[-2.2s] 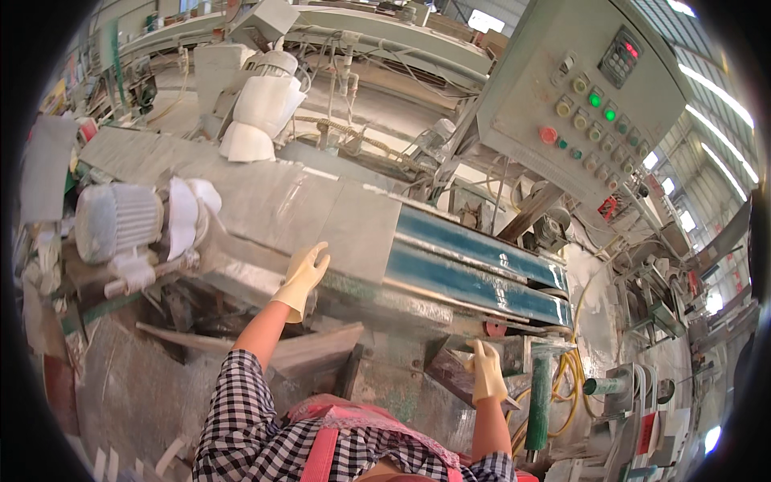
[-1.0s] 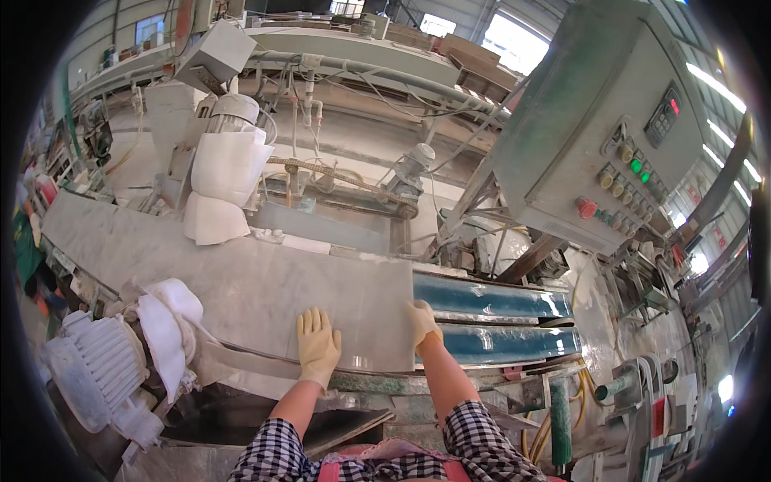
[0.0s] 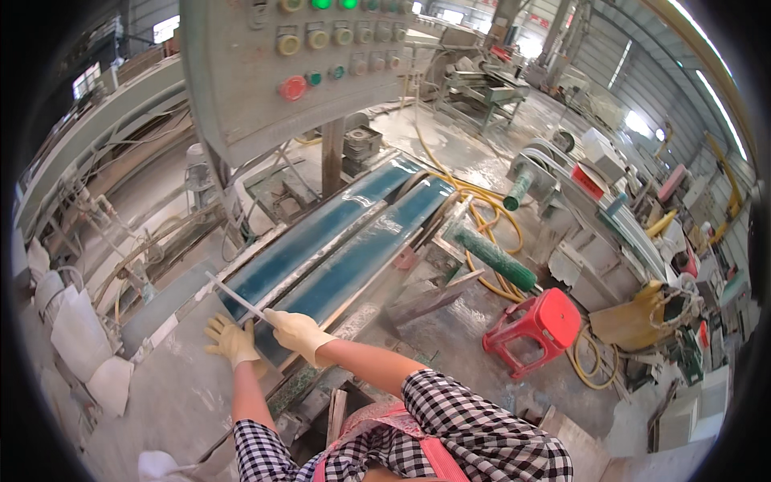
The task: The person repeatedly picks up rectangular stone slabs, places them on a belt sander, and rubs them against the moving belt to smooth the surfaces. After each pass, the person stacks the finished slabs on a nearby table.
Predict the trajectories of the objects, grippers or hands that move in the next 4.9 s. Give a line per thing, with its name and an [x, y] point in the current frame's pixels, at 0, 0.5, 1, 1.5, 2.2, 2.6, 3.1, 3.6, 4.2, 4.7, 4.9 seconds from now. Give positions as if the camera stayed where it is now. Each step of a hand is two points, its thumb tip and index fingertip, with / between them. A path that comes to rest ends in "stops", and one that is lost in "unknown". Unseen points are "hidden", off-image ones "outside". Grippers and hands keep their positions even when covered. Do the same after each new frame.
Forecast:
gray rectangular stone slab (growing into a bundle): [245, 302] [248, 300] [228, 322] [226, 325] [229, 323] [229, 325] [230, 323] [235, 318] [233, 312] [236, 307] [239, 306]
gray rectangular stone slab: hidden hidden hidden [199, 365] [206, 347] hidden hidden hidden hidden hidden hidden
gray rectangular stone slab: hidden hidden hidden hidden hidden [185, 383] [182, 383] [223, 330] hidden hidden hidden
gray rectangular stone slab: hidden hidden hidden hidden hidden hidden hidden hidden [170, 388] [166, 383] [208, 348]
left hand: [251, 325]/[216, 314] [240, 327]/[214, 311] [195, 331]/[198, 326] [213, 347]/[184, 340] [189, 341]/[189, 332] [191, 351]/[173, 348] [181, 367]/[168, 353] [200, 324]/[205, 319] [176, 383]/[163, 383] [161, 369]/[150, 359] [186, 344]/[190, 340]
right hand: [276, 328]/[272, 324] [274, 323]/[269, 324] [252, 340]/[249, 338] [244, 336]/[243, 337] [237, 347]/[248, 337] [246, 344]/[246, 335] [250, 340]/[252, 329] [245, 349]/[250, 318] [257, 338]/[257, 315] [257, 332]/[258, 311] [253, 332]/[258, 307]

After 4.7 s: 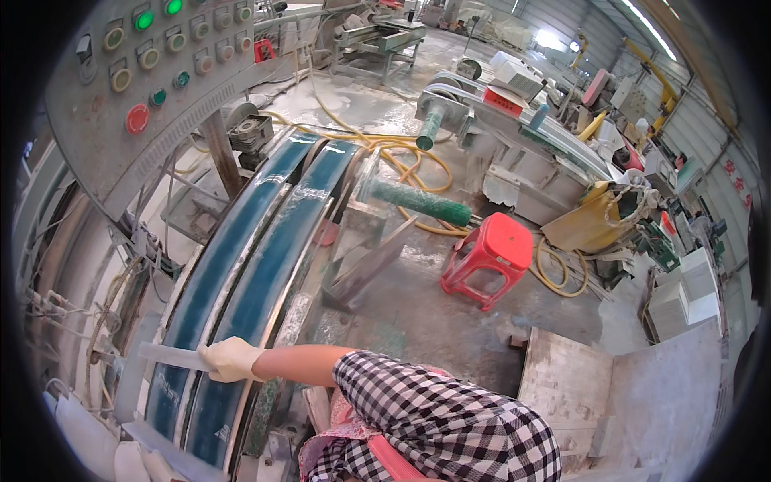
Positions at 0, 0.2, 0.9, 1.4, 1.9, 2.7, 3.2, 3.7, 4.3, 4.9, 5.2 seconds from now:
gray rectangular stone slab (growing into a bundle): [184, 359] [186, 356] [190, 352] [222, 376] [219, 371] [224, 368] [237, 358] [496, 363] [541, 441] outside outside
gray rectangular stone slab: [172, 453] [186, 403] hidden hidden hidden hidden hidden hidden hidden hidden hidden
left hand: [161, 442]/[148, 437] [166, 409]/[168, 403] [165, 351]/[158, 324] [227, 407]/[201, 410] [213, 426]/[195, 415] [228, 414]/[196, 417] [224, 412]/[209, 402] [459, 351]/[453, 339] [561, 405]/[558, 408] [592, 456]/[589, 460] [606, 464]/[602, 465]
right hand: [215, 374]/[208, 351] [211, 375]/[206, 348] [225, 361]/[209, 339] [251, 348]/[221, 353] [246, 338]/[218, 288] [252, 338]/[230, 307] [271, 333]/[267, 314] [524, 377]/[516, 382] [524, 480]/[516, 481] outside outside

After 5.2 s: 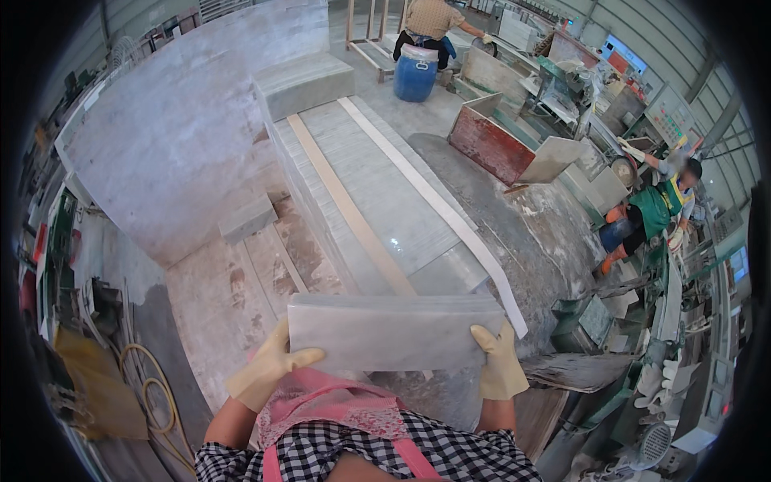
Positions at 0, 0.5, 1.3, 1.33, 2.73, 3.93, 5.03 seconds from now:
gray rectangular stone slab (growing into a bundle): [394, 333] [354, 204] [305, 101] [305, 100] [304, 103] [307, 115] [305, 113]
left hand: [326, 353]/[313, 310] [317, 251]/[324, 227] [283, 139]/[276, 118] [283, 137]/[274, 116] [266, 114]/[245, 111] [294, 146]/[264, 142] [257, 412]/[249, 409]
right hand: [474, 327]/[476, 304] [454, 244]/[466, 225] [357, 107]/[363, 92] [357, 106]/[363, 87] [364, 79]/[368, 99] [378, 83]/[375, 98] [390, 314]/[382, 282]

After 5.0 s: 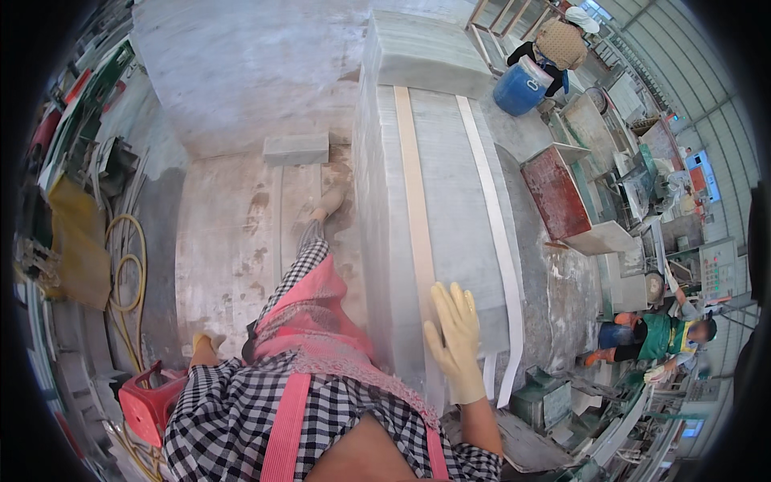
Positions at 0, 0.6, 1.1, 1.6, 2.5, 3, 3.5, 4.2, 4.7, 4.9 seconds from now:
left hand: [225, 335]/[218, 327] [232, 307]/[226, 306] [245, 306]/[242, 295] [211, 331]/[212, 330] [249, 348]/[252, 344] [245, 372]/[246, 363] [234, 373]/[235, 369] [242, 334]/[237, 337] [344, 383]/[347, 379] [390, 393]/[396, 385]
right hand: [428, 321]/[437, 287] [417, 319]/[424, 293] [423, 324]/[428, 299] [391, 398]/[400, 385] outside/[305, 480] outside outside outside [390, 475]/[384, 471] [413, 453]/[408, 450]

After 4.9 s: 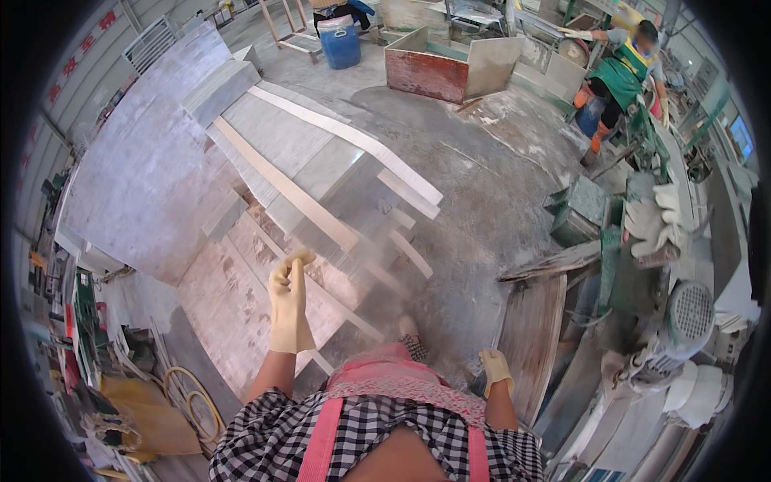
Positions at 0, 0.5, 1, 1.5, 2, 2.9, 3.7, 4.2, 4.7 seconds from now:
left hand: [299, 261]/[306, 255] [335, 187]/[327, 168] [327, 167]/[311, 163] [323, 174]/[311, 169] [325, 173]/[311, 169] [322, 179]/[305, 175] [323, 177]/[304, 174] [330, 165]/[313, 166] [332, 167]/[317, 163]
right hand: [484, 351]/[480, 353] [496, 299]/[497, 302] [463, 196]/[461, 202] [462, 231]/[462, 241] [458, 213]/[456, 220] [452, 208]/[451, 219] [456, 205]/[454, 214] [458, 241]/[456, 239] [459, 208]/[463, 218]

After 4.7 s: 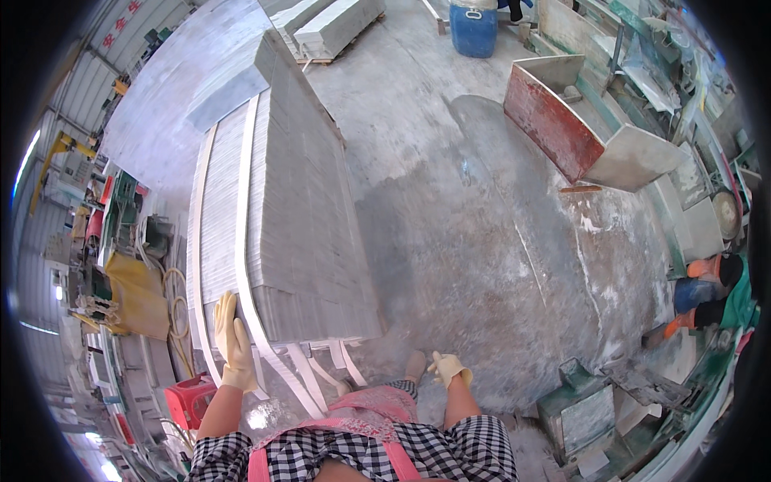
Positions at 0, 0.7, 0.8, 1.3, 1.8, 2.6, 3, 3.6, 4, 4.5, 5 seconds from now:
left hand: [237, 319]/[232, 297] [243, 317]/[239, 298] [244, 316]/[240, 297] [260, 324]/[252, 305] [213, 406]/[218, 401] [261, 462]/[268, 462] [256, 472]/[263, 471] outside outside outside outside
right hand: [434, 352]/[430, 364] [433, 364]/[429, 368] [434, 363]/[429, 367] [428, 360]/[428, 372] [425, 405]/[432, 404] [276, 340]/[284, 339] [225, 365]/[231, 363] [230, 436]/[234, 432] [234, 463]/[236, 456] outside/[227, 480] outside

